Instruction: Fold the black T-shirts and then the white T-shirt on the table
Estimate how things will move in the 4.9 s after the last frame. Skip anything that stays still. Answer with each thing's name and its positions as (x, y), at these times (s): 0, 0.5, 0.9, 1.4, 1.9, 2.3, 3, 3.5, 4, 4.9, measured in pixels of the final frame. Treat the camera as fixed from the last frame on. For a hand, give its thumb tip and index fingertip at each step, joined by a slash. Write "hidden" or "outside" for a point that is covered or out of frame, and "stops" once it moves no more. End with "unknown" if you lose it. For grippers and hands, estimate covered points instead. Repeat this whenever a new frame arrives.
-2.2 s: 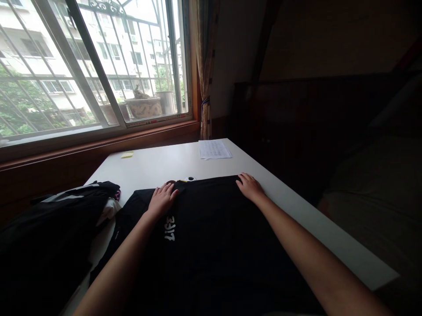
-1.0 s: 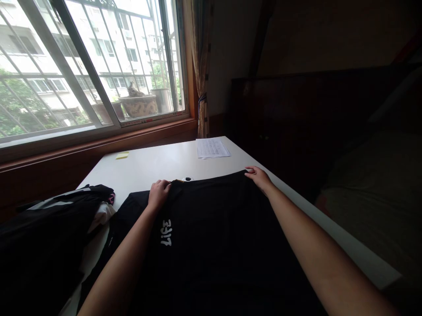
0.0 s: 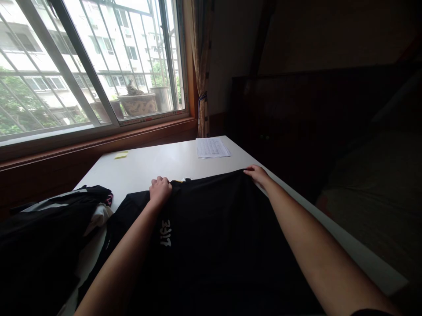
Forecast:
left hand: (169, 184)/(170, 184) (193, 181)/(194, 182) (191, 178)/(191, 180) (191, 178)/(190, 180) (205, 184)/(208, 179) (212, 186)/(208, 176) (206, 198)/(209, 189) outside/(205, 315) outside (167, 289)/(174, 257)
right hand: (243, 171)/(244, 169) (244, 171)/(243, 169) (244, 168)/(244, 168) (243, 166)/(243, 166) (241, 168)/(241, 167) (225, 178)/(225, 173) (263, 187)/(261, 180) (291, 239)/(284, 217) (308, 253)/(305, 239) (236, 273)/(227, 240)

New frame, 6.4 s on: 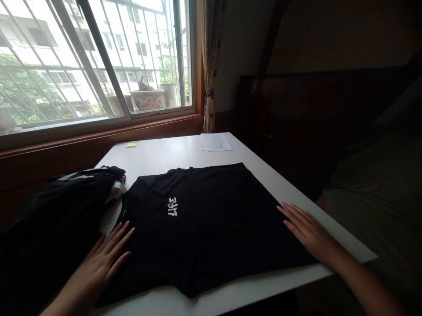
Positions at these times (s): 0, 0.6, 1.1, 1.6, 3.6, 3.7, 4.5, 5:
left hand: (126, 253)/(132, 230) (125, 290)/(139, 274) (122, 291)/(140, 272) (101, 290)/(130, 274) (113, 210)/(109, 210) (118, 206)/(113, 206) (136, 201)/(136, 194) (136, 214)/(137, 214)
right hand: (286, 224)/(278, 208) (295, 233)/(290, 227) (306, 265)/(298, 254) (315, 254)/(304, 247) (306, 166)/(304, 165) (289, 162)/(288, 162) (205, 183)/(203, 178) (181, 197)/(178, 196)

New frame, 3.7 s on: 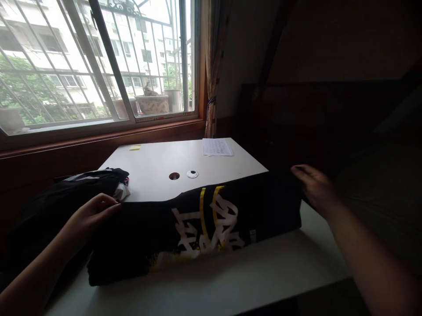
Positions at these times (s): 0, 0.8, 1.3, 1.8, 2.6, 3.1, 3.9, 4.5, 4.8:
left hand: (124, 207)/(119, 208) (140, 203)/(140, 196) (139, 216)/(140, 216) (138, 203)/(137, 201) (138, 201)/(138, 202) (137, 203)/(136, 204) (132, 213)/(127, 199) unknown
right hand: (290, 169)/(289, 168) (208, 187)/(206, 182) (183, 201)/(181, 199) (182, 195)/(182, 196) (189, 193)/(191, 188) (236, 189)/(236, 189) (261, 192)/(261, 180) (275, 203)/(273, 193) (282, 199)/(281, 189)

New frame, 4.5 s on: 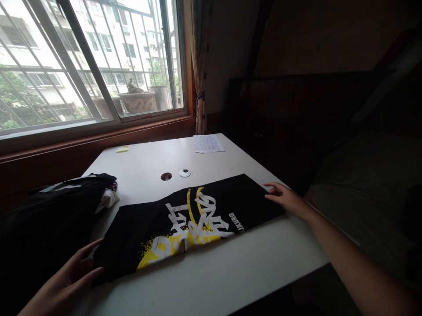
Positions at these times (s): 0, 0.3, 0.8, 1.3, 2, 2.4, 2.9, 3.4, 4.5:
right hand: (266, 195)/(264, 185) (272, 191)/(271, 182) (277, 197)/(275, 190) (272, 198)/(271, 191) (243, 183)/(240, 177) (248, 183)/(247, 173) (249, 182)/(250, 173) (258, 171)/(258, 168) (253, 171)/(253, 168)

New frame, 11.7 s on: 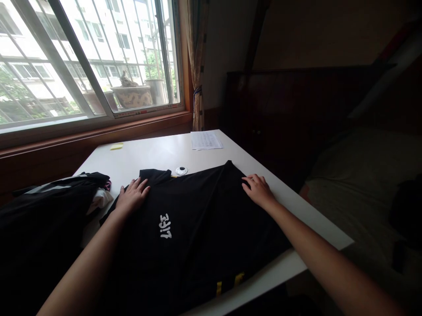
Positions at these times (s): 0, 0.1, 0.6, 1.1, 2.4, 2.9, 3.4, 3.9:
black printed T-shirt: (194, 230) (194, 230) (194, 230) (196, 231) (194, 240) (195, 239) (195, 240) (196, 236)
left hand: (148, 188)/(147, 180) (148, 188)/(147, 180) (147, 235)/(152, 219) (136, 292)/(142, 267) unknown
right hand: (244, 184)/(242, 179) (246, 185)/(245, 181) (274, 210)/(275, 205) (283, 225)/(282, 214) (271, 293)/(265, 283) (262, 295)/(261, 300) (267, 242)/(262, 238) (271, 212)/(273, 209)

